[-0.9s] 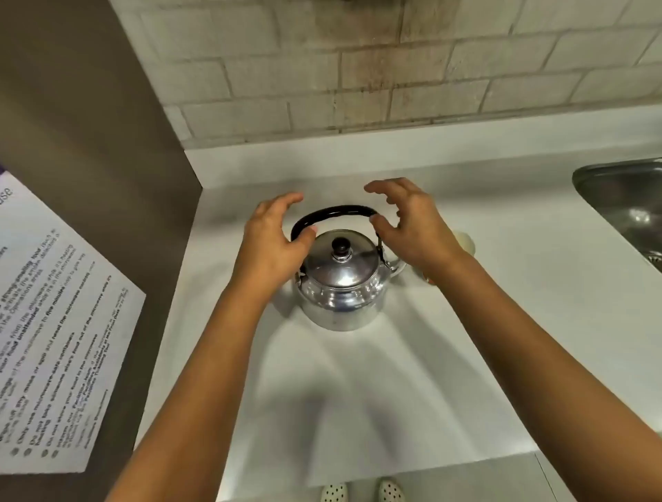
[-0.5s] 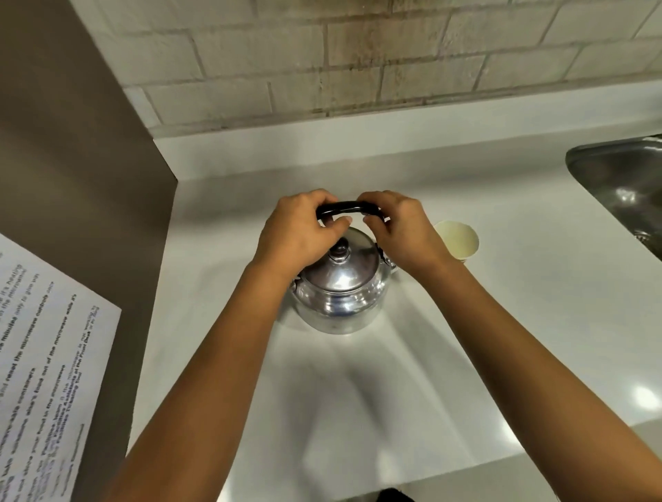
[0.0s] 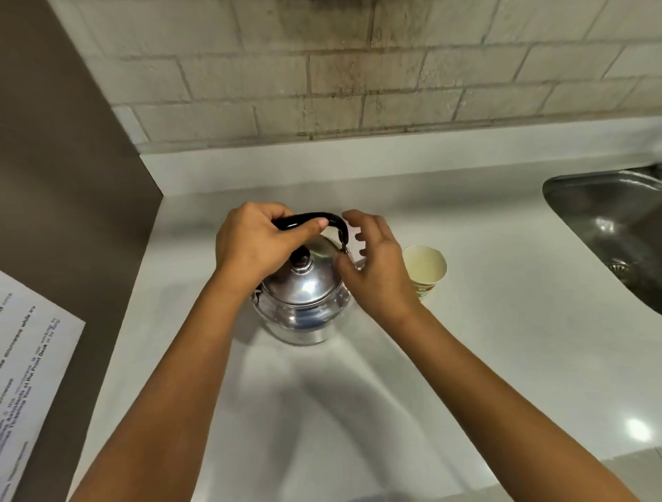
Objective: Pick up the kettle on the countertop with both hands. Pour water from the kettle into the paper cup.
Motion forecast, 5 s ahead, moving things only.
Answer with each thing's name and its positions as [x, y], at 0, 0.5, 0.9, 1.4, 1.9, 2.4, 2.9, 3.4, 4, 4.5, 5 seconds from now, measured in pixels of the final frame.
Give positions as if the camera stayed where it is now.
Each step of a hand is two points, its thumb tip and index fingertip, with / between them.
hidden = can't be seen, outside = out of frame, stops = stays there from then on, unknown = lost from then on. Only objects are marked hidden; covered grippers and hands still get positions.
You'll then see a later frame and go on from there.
silver kettle with black handle: [302, 287] [337, 273] [351, 261] [350, 254] [343, 249] stops
left hand: [330, 214]/[301, 236] [383, 200]/[348, 218] [418, 199]/[375, 205] [436, 201]/[388, 197] [445, 207]/[399, 194] [444, 204]/[400, 192] [447, 203]/[402, 191] [446, 205]/[402, 191] [447, 204]/[401, 191] [447, 203]/[402, 188] [440, 203]/[394, 190]
right hand: [339, 257]/[343, 222] [336, 303]/[364, 259] [341, 296]/[368, 260] [342, 291]/[366, 258] [343, 288]/[362, 256] stops

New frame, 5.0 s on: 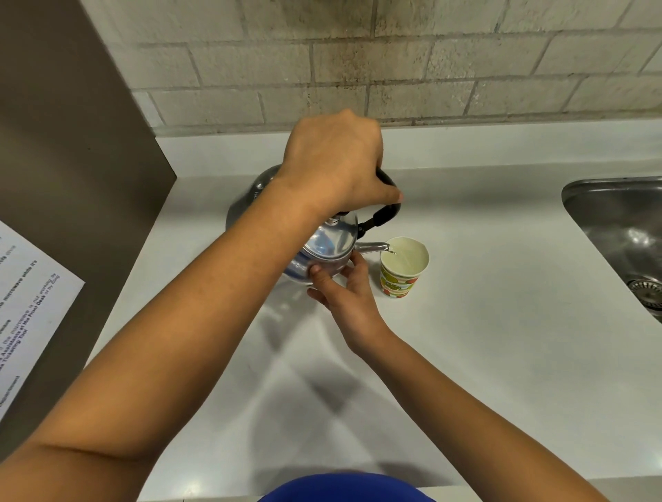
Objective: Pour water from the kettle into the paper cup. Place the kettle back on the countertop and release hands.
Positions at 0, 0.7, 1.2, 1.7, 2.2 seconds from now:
silver kettle with black handle: [303, 227] [295, 248] [286, 268] [279, 283] [279, 284]
left hand: [406, 189]/[365, 175] [351, 178]/[319, 189] [315, 193]/[296, 202] [303, 212]/[287, 222] [298, 215]/[281, 227]
right hand: [308, 268]/[338, 244] [341, 232]/[371, 190] [311, 198]/[303, 185] [299, 217]/[293, 209] [299, 231]/[295, 208]

